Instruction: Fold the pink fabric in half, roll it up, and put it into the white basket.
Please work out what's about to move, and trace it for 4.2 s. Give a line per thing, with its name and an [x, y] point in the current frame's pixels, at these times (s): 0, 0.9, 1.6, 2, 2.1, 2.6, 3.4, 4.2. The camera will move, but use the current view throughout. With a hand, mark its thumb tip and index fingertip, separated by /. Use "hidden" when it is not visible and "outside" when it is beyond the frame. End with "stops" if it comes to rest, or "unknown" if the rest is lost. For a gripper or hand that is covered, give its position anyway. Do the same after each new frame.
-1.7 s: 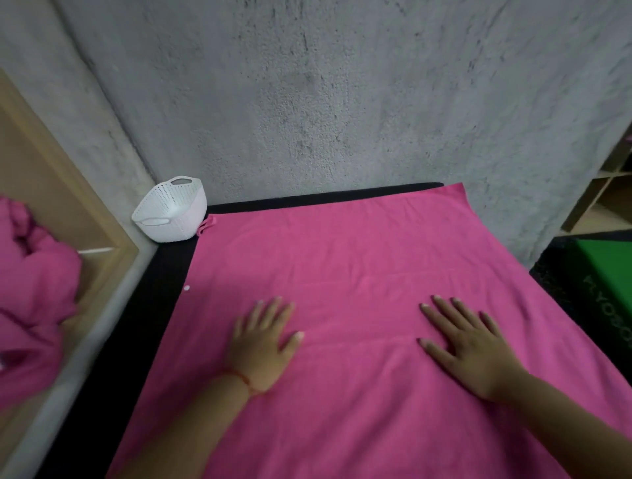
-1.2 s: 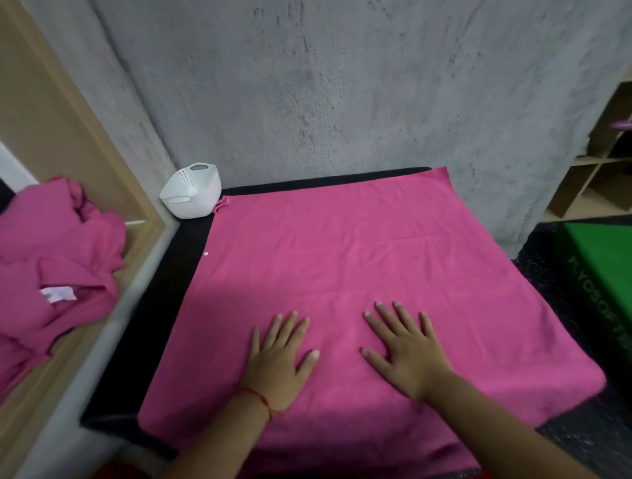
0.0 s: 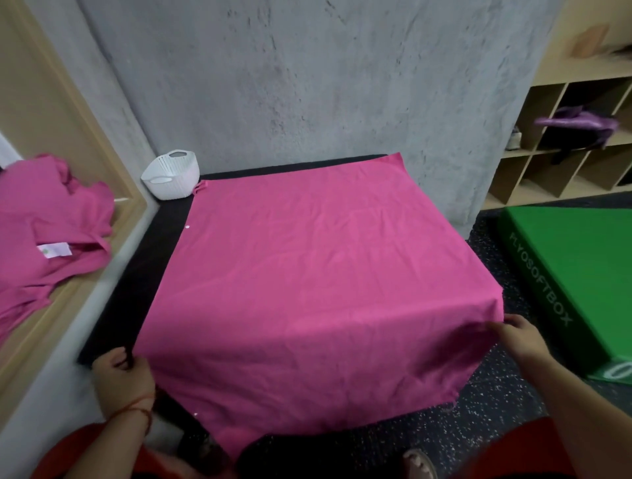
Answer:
pink fabric: [318, 291] [327, 293] [319, 306] [322, 291] [322, 281] [321, 276] [322, 284] [319, 271]
left hand: [143, 356]/[138, 357] [169, 391]/[167, 406] [118, 291]/[127, 294] [175, 317]/[165, 307] [166, 325]/[157, 317] [152, 355]/[152, 370] [167, 359]/[164, 378] [148, 343]/[151, 336]
right hand: [485, 327]/[492, 324] [511, 341]/[502, 344] [512, 218]/[505, 235] [445, 283]/[459, 268] [456, 285]/[468, 277] [475, 307]/[477, 319] [487, 304]/[492, 298] [474, 299]/[472, 278]

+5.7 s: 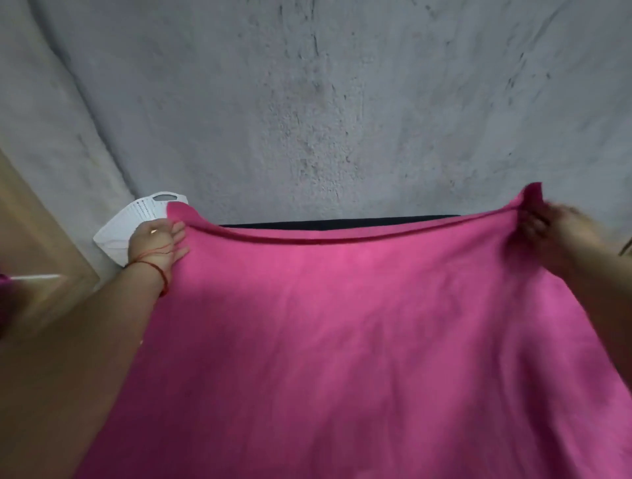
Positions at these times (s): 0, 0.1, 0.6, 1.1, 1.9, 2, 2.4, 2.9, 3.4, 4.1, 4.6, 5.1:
pink fabric: [355, 351] [355, 347] [359, 381] [367, 415] [380, 435] [386, 440] [386, 447] [386, 436] [371, 433] [374, 475] [382, 470] outside
left hand: [174, 227]/[178, 220] [189, 231]/[189, 225] [167, 372]/[160, 348] outside outside outside outside outside outside outside outside/[122, 458] outside
right hand: [545, 200]/[526, 211] [536, 202]/[515, 211] [549, 358]/[538, 335] outside outside outside outside outside unknown

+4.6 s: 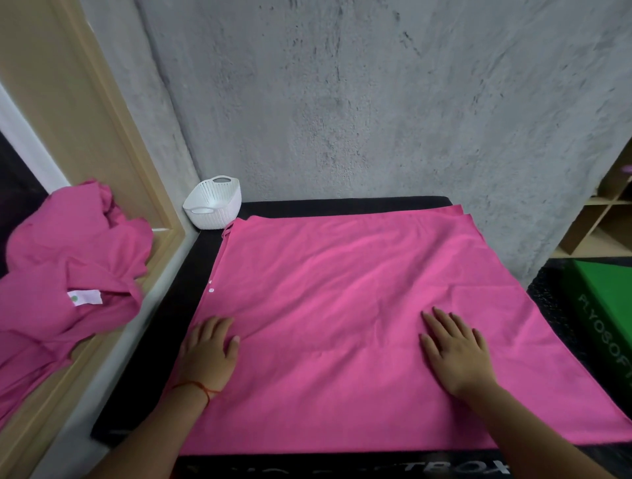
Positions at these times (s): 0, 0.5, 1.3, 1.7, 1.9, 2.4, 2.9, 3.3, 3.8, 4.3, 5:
pink fabric: [375, 326] [384, 344] [371, 320] [369, 318] [367, 318] [362, 299] [363, 299] [354, 291] [353, 288] [352, 284] [353, 291]
left hand: [234, 340]/[228, 323] [241, 371]/[235, 343] [247, 270]/[243, 265] [230, 250]/[224, 247] [245, 244]/[236, 244] [236, 241]/[235, 242] [235, 237]/[231, 239] [227, 228]/[225, 232] [231, 228]/[230, 233] [231, 224]/[231, 229] [252, 224]/[248, 225]
right hand: [426, 336]/[427, 313] [452, 367]/[452, 335] [400, 295]/[409, 278] [397, 292]/[408, 274] [395, 293]/[406, 275] [466, 241]/[484, 244] [500, 231]/[505, 230] [475, 216]/[479, 217] [470, 223]/[475, 224] [471, 217]/[476, 222] [450, 217]/[459, 216]

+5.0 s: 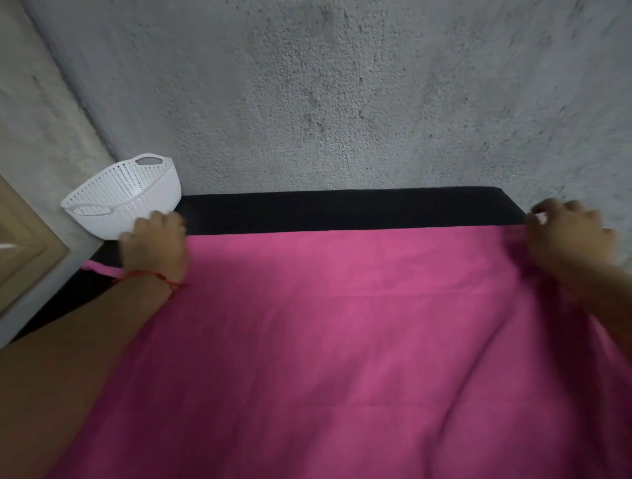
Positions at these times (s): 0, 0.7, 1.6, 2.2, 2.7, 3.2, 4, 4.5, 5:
pink fabric: [351, 356] [358, 382] [419, 460] [418, 472] [360, 443] [360, 443] outside [394, 469] [385, 464]
left hand: [177, 235]/[172, 236] [312, 284]/[302, 259] [514, 391]/[476, 318] [507, 388]/[477, 323] outside/[581, 457] outside outside outside outside
right hand: [524, 222]/[537, 220] [576, 307]/[575, 283] outside outside outside outside outside outside outside

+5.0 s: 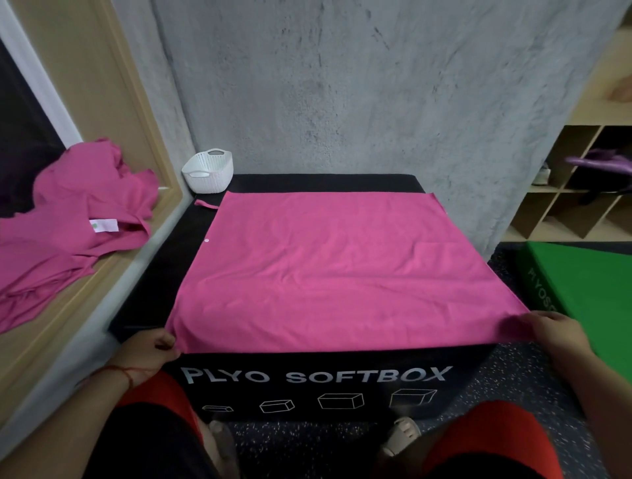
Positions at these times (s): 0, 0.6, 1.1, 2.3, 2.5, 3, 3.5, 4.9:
pink fabric: [341, 272] [343, 270] [342, 271] [341, 255] [341, 267] [340, 278] [341, 280] [334, 267]
left hand: [177, 358]/[174, 351] [157, 314]/[157, 314] [158, 319]/[160, 319] [139, 299]/[138, 296] [140, 324]/[134, 315] [142, 358]/[140, 340] [132, 358]/[150, 347] [130, 275]/[137, 281]
right hand: [520, 319]/[524, 323] [530, 337]/[535, 338] [527, 343]/[528, 349] [544, 284]/[549, 299] [543, 305]/[545, 311] [535, 338]/[539, 330] [549, 323]/[537, 316] [552, 265]/[546, 265]

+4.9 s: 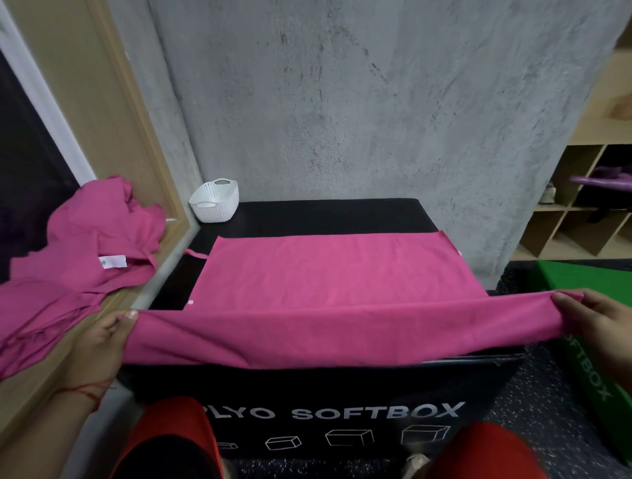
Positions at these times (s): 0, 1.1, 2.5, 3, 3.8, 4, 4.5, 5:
pink fabric: [336, 301] [331, 279] [328, 279] [327, 279] [326, 273] stops
left hand: [134, 315]/[141, 321] [216, 242]/[215, 251] [217, 235]/[216, 243] [216, 236]/[216, 244] [325, 253]/[323, 241] [275, 247]/[270, 236] [320, 265]/[317, 251] [249, 273]/[238, 263]
right hand: [556, 299]/[550, 299] [439, 237]/[445, 237] [441, 240]/[439, 240] [439, 239]/[440, 238] [336, 251]/[336, 241] [375, 242]/[383, 230] [325, 264]/[326, 253] [400, 258]/[406, 250]

